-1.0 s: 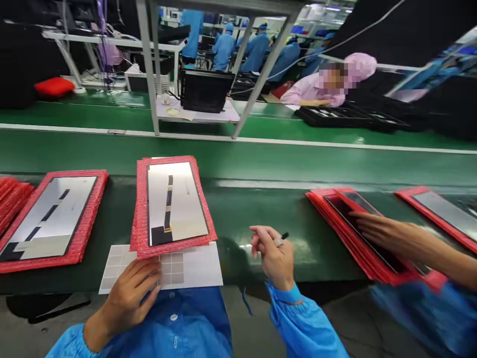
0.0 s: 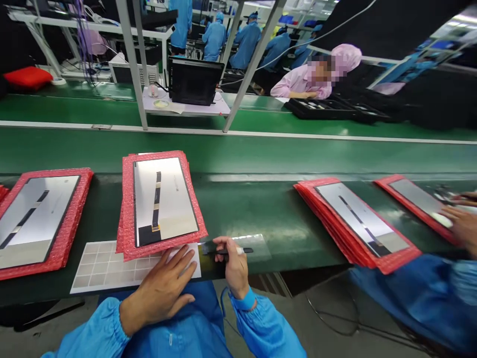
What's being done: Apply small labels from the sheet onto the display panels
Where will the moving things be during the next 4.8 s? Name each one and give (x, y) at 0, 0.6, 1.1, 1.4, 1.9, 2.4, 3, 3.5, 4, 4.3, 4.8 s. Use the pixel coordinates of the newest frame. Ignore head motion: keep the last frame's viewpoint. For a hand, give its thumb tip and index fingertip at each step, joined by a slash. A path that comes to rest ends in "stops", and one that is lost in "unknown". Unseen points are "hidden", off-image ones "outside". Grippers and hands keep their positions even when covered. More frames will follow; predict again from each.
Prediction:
left hand: (188, 296)/(200, 265) (194, 304)/(209, 263) (194, 303)/(213, 268) stops
right hand: (230, 237)/(214, 244) (224, 252)/(222, 251) (219, 256)/(218, 254) stops

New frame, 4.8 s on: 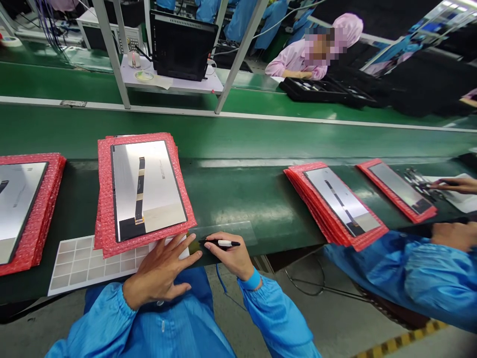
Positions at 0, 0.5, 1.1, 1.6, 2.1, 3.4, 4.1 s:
black tweezers with white tape wrap: (221, 243) (222, 243) (236, 240) (204, 213) (166, 204) (168, 204) (170, 201)
small yellow tape label: (194, 246) (194, 246) (208, 243) (165, 225) (141, 221) stops
left hand: (182, 286)/(202, 254) (183, 285)/(202, 254) (184, 283)/(202, 253) (134, 266)/(141, 255) (128, 246)/(131, 235) stops
right hand: (206, 242)/(205, 241) (206, 242)/(206, 241) (216, 239)/(217, 238) (179, 217)/(191, 215) (143, 210)/(158, 209) stops

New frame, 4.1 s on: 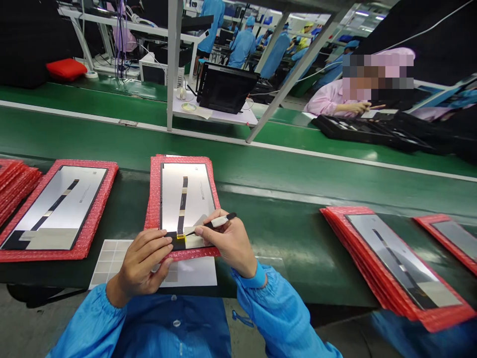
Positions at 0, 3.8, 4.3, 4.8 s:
black tweezers with white tape wrap: (215, 224) (261, 270) (219, 266) (211, 262)
white sheet of gray labels: (154, 264) (173, 278) (167, 274) (166, 266)
left hand: (168, 255)/(174, 248) (166, 282)/(179, 275) (181, 293)/(189, 266) (181, 299)/(189, 268)
right hand: (193, 226)/(204, 228) (246, 257)/(247, 262) (204, 264)/(205, 263) (198, 258)/(196, 260)

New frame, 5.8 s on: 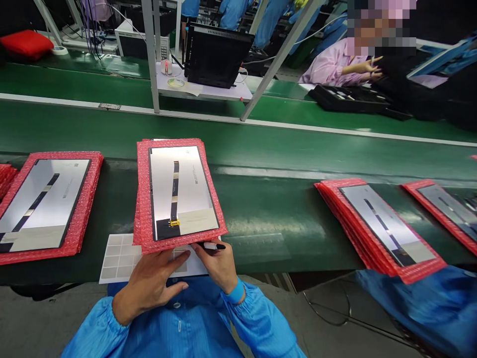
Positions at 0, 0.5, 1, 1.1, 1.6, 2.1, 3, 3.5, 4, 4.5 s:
black tweezers with white tape wrap: (208, 246) (237, 244) (212, 212) (212, 211) (211, 211) stops
small gray label: (181, 255) (189, 249) (175, 225) stops
left hand: (181, 280)/(188, 252) (168, 290)/(179, 285) (162, 251)/(169, 236) (161, 251)/(168, 236) (160, 249)/(169, 236) (160, 248)/(169, 236) (166, 261)/(172, 237) (167, 258)/(173, 236) (167, 256)/(172, 235) (184, 263)/(186, 229)
right hand: (194, 243)/(193, 244) (211, 241)/(216, 240) (193, 213)/(200, 214) (193, 213)/(199, 214) (191, 212)/(197, 213) stops

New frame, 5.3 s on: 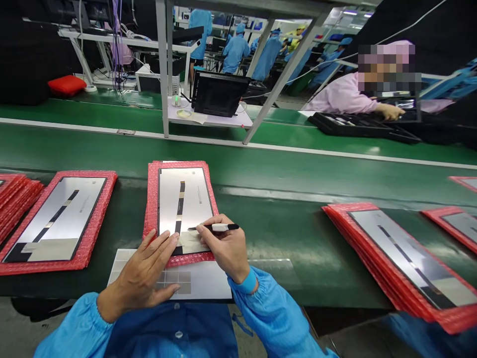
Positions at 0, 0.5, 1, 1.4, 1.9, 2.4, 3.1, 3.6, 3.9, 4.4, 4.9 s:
black tweezers with white tape wrap: (215, 228) (215, 227) (216, 228) (215, 227) (215, 228) (224, 230) (234, 258) (225, 270) (218, 272) (211, 268) (213, 273)
left hand: (176, 278)/(177, 240) (165, 285)/(189, 256) (157, 284)/(173, 249) (167, 280)/(170, 248) (165, 289)/(187, 260) (160, 269)/(165, 235) (150, 223)/(147, 223) (153, 220)/(147, 233) (154, 219)/(149, 229) (155, 213)/(149, 226) (155, 207)/(152, 220)
right hand: (198, 225)/(203, 229) (198, 224)/(203, 228) (199, 224)/(203, 228) (199, 224)/(204, 228) (198, 224)/(203, 229) (206, 224)/(209, 230) (215, 245)/(217, 239) (205, 255)/(204, 246) (203, 252)/(201, 246) (199, 250)/(198, 242) (201, 249)/(194, 248)

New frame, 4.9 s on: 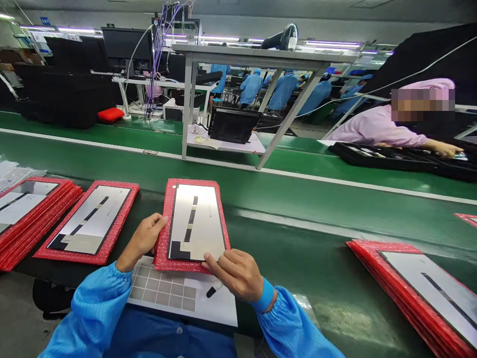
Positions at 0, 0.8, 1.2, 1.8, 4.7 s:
black tweezers with white tape wrap: (217, 285) (237, 221) (235, 227) (238, 235) (299, 259)
display panel on red bubble wrap: (197, 222) (196, 221) (195, 221) (194, 223) (103, 216)
left hand: (170, 216)/(165, 228) (174, 206)/(173, 205) (172, 206)/(171, 208) (173, 211)/(171, 215) (128, 197)/(124, 185)
right hand: (207, 261)/(201, 258) (217, 228)/(218, 219) (218, 229)/(219, 228) (217, 239)/(219, 230) (277, 244)/(280, 245)

